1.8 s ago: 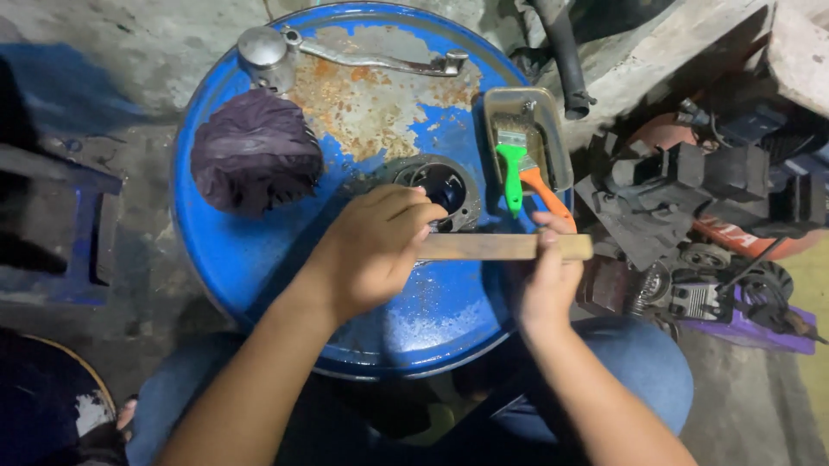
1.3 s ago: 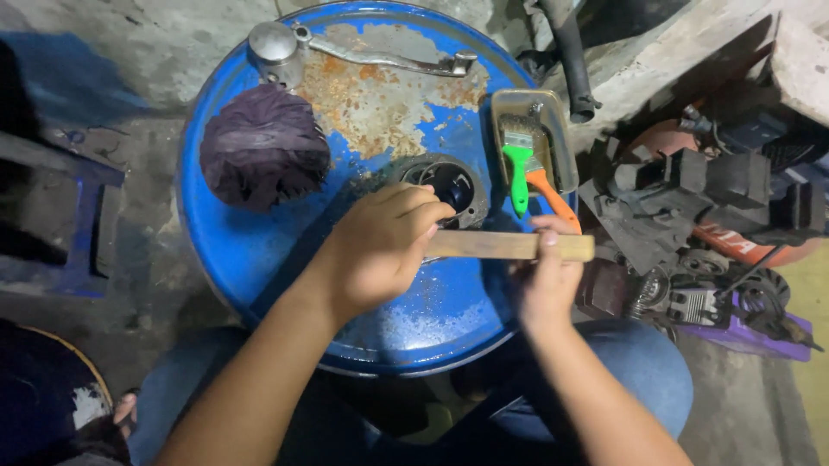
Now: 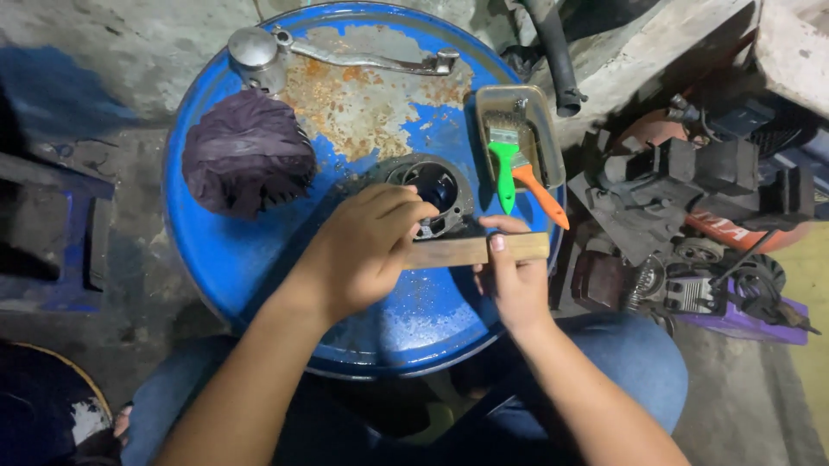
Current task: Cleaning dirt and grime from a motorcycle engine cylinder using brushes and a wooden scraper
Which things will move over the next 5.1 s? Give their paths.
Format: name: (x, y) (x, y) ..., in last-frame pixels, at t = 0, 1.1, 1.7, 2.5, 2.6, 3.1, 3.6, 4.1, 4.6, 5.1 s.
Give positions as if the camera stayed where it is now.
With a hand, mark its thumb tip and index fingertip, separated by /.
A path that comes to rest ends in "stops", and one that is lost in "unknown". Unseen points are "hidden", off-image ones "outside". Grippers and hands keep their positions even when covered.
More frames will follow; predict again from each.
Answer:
wooden-handled wire brush: (447, 252) (461, 254) (474, 248) (480, 254) (479, 253) (478, 238) (473, 236) (511, 214) (514, 215) (521, 209)
left hand: (411, 221)/(431, 216) (412, 224)/(430, 214) (416, 226)/(430, 215) (422, 227)/(426, 218) (422, 228)/(428, 219) (425, 229)/(428, 213) (425, 231)/(429, 217) (424, 228)/(432, 213) (424, 228)/(431, 214) (412, 217)/(420, 214)
right hand: (496, 234)/(483, 221) (500, 243)/(485, 236) (517, 224)/(496, 221) (535, 252)/(535, 230) (539, 245)/(544, 222) (506, 234)/(538, 210) (480, 242)/(494, 226) (510, 224)/(546, 201) (504, 231)/(545, 184) (512, 229)/(542, 145)

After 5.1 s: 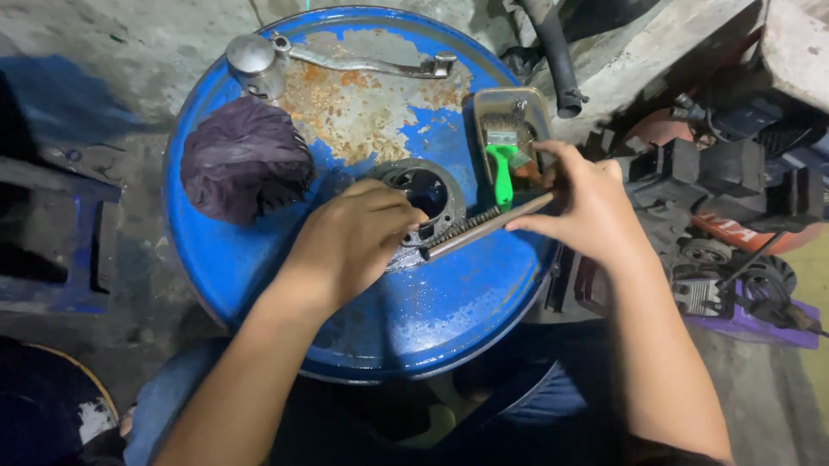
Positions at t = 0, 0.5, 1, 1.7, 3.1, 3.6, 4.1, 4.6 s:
wooden-handled wire brush: (518, 212) (505, 218) (486, 228) (513, 219) (457, 252) (467, 246) (528, 200) (510, 189)
left hand: (407, 222)/(416, 218) (415, 226)/(419, 224) (414, 222)/(419, 221) (413, 224)/(417, 223) (413, 217)/(405, 228) (419, 218)/(412, 225) (418, 213)/(401, 234) (416, 216)/(412, 223)
right hand: (509, 232)/(539, 148) (494, 242)/(540, 123) (480, 247)/(535, 127) (503, 240)/(560, 120) (427, 275)/(477, 170) (435, 271)/(476, 169) (511, 219)/(561, 111) (499, 213)/(529, 94)

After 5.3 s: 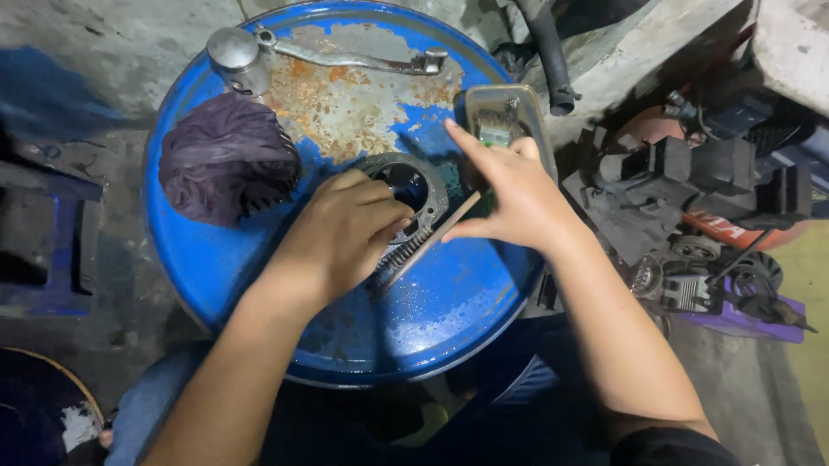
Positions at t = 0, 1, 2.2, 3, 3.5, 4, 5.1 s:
wooden-handled wire brush: (456, 214) (465, 208) (437, 231) (456, 207) (466, 203) (478, 195) (440, 231)
left hand: (404, 222)/(408, 223) (406, 219)/(406, 223) (407, 217)/(399, 233) (409, 216)/(398, 232) (404, 213)/(392, 232) (409, 211)/(394, 232) (405, 221)/(407, 221)
right hand: (441, 243)/(448, 123) (457, 229)/(472, 107) (429, 262)/(449, 138) (474, 179)/(477, 107) (487, 180)/(495, 105) (493, 174)/(497, 98) (445, 195)/(460, 199)

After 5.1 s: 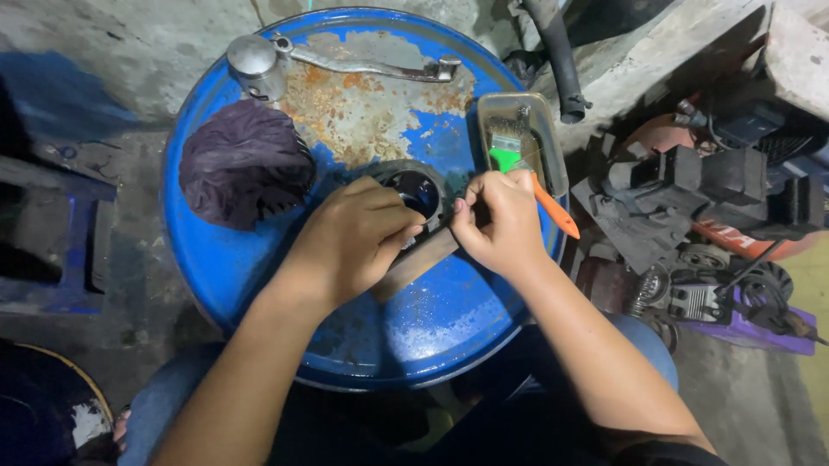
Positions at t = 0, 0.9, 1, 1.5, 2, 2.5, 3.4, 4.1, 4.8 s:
wooden-handled wire brush: (449, 238) (450, 239) (451, 238) (464, 230) (463, 231) (464, 230) (483, 219) (454, 235) (462, 221)
left hand: (415, 228)/(417, 228) (418, 218)/(401, 241) (422, 222)/(406, 242) (418, 226)/(406, 241) (418, 223)/(407, 239) (416, 223)/(404, 240) (417, 224)/(403, 240) (421, 223)/(410, 236) (415, 228)/(412, 236)
right hand: (454, 202)/(470, 206) (464, 198)/(479, 196) (464, 199)/(475, 200) (477, 187)/(494, 189) (470, 187)/(481, 187) (477, 181)/(478, 173) (492, 166)/(503, 132) (471, 187)/(471, 134) (483, 167)/(521, 100)

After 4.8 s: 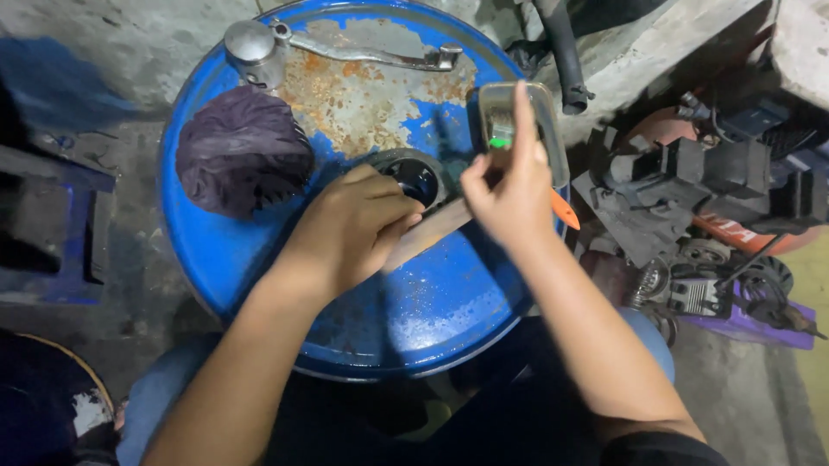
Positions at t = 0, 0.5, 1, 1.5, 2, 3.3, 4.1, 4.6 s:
wooden-handled wire brush: (462, 211) (458, 215) (472, 218) (472, 223) (480, 219) (461, 234) (468, 240) (460, 228)
right hand: (485, 157)/(523, 87) (476, 170)/(518, 94) (493, 171)/(544, 100) (491, 177)/(533, 108) (501, 177)/(508, 122) (449, 252)/(464, 179) (448, 247)/(463, 181) (445, 237)/(466, 171)

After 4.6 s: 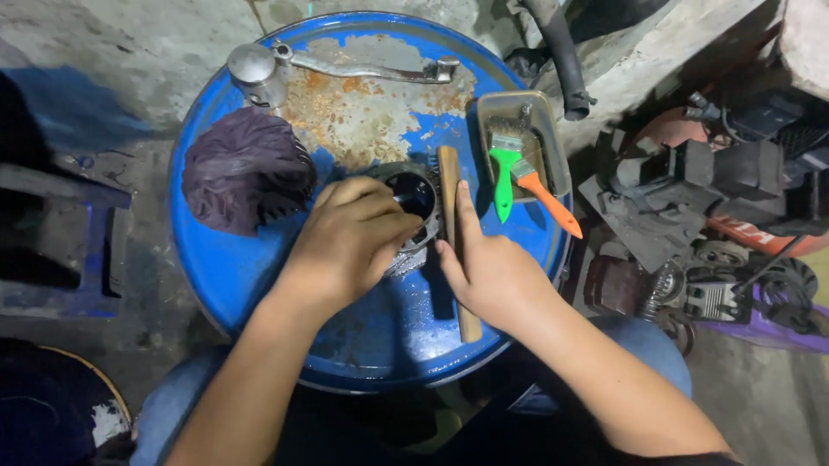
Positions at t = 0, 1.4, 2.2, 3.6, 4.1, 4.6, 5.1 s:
wooden-handled wire brush: (456, 242) (462, 251) (461, 251) (460, 228) (458, 219) (472, 240) (470, 252)
left hand: (406, 231)/(412, 230) (439, 266)/(438, 241) (419, 226)/(412, 189) (417, 214)/(411, 213) (412, 213)/(411, 208) stops
right hand: (441, 251)/(462, 185) (448, 262)/(464, 195) (446, 258)/(460, 196) (446, 238)/(461, 172) (443, 226)/(460, 161) (459, 253)/(462, 189) (456, 253)/(466, 184)

